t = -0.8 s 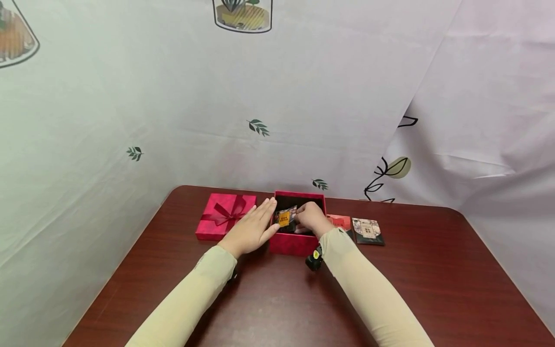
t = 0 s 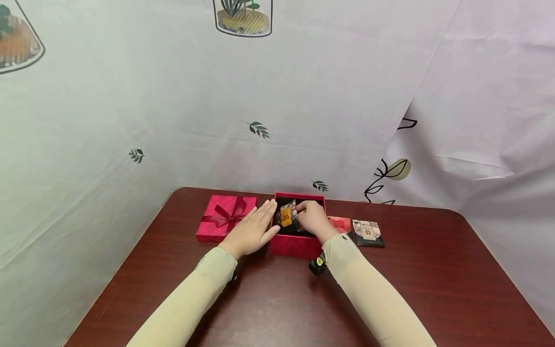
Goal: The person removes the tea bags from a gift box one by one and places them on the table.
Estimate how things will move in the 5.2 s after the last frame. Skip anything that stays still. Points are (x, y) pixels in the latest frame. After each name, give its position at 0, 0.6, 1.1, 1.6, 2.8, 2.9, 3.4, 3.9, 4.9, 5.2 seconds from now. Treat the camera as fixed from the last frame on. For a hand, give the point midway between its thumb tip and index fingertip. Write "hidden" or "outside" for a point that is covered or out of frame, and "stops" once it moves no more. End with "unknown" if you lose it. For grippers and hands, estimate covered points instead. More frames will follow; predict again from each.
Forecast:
tea bag with orange label: (288, 218) (293, 214) (298, 211) (313, 205) (374, 210) (378, 212) (393, 227) (398, 234) stops
right hand: (292, 214) (300, 211) (307, 208) (326, 207) (393, 208) (397, 211) (411, 225) (417, 233) (422, 233) (416, 226)

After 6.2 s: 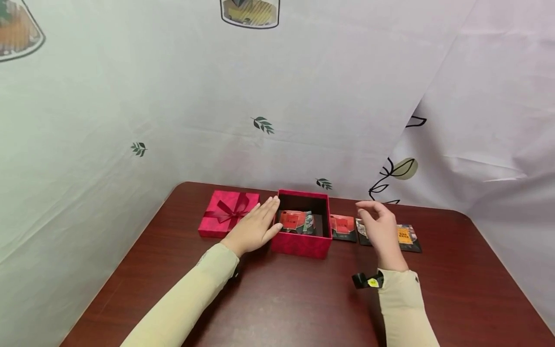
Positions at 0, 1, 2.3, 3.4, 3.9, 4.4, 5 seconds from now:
red and black tea bag: (293, 222) (293, 222) (290, 219) (290, 214) (293, 211) (304, 210) (325, 208)
right hand: (358, 208) (304, 203) (297, 218) (292, 211) (299, 206) (314, 206) (337, 209)

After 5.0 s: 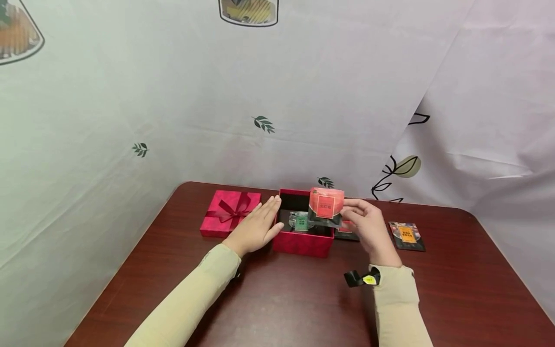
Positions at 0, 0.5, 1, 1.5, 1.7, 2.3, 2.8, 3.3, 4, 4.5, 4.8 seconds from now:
red and black tea bag: (326, 207) (352, 209) (363, 224) (353, 239) (350, 244) (350, 256) (348, 257) (345, 252) stops
right hand: (339, 208) (368, 211) (378, 221) (365, 239) (363, 244) (360, 255) (358, 256) (357, 243) (331, 219) (309, 212) (305, 209)

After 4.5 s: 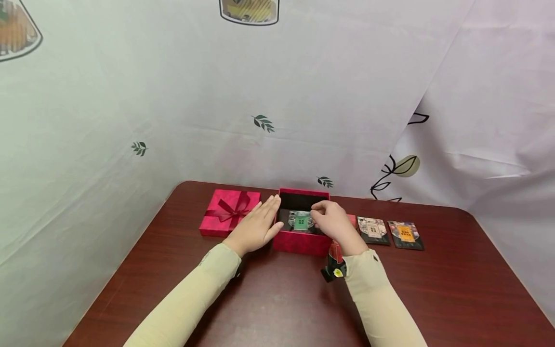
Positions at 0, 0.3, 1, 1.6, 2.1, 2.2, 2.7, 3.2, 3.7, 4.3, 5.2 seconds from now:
tea bag with green label: (301, 222) (301, 222) (296, 221) (293, 219) (292, 216) (291, 217) (291, 214) (292, 212) (295, 209) (302, 208) (328, 217)
right hand: (309, 211) (305, 208) (300, 216) (301, 222) (297, 218) (296, 216) (295, 211) (297, 208) (302, 205) (315, 205) (342, 218)

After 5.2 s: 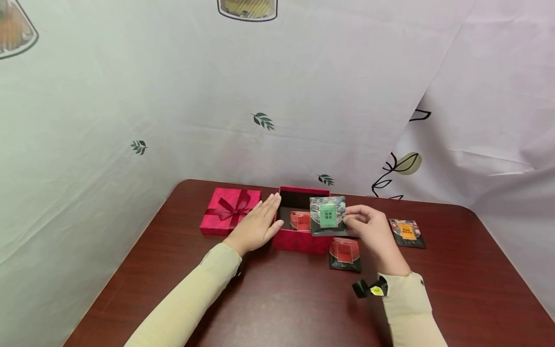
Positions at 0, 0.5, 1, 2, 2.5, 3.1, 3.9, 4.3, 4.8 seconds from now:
tea bag with green label: (328, 216) (347, 225) (362, 235) (388, 259) (384, 262) (381, 259) stops
right hand: (343, 216) (365, 225) (380, 237) (396, 260) (394, 264) (393, 261) (354, 245) (333, 222) (314, 206)

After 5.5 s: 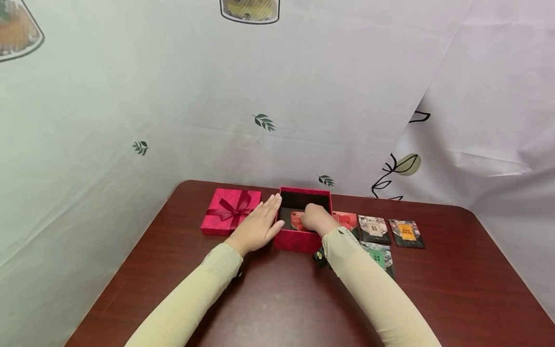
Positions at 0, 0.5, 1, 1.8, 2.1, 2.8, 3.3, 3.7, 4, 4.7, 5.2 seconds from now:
red and black tea bag: (297, 222) (296, 222) (292, 221) (291, 222) (291, 221) (294, 217) (293, 214) (295, 210) (299, 208) (312, 202) (334, 205)
right hand: (302, 223) (300, 221) (299, 223) (295, 219) (295, 217) (301, 214) (295, 211) (298, 205) (305, 204) (325, 199) (347, 203)

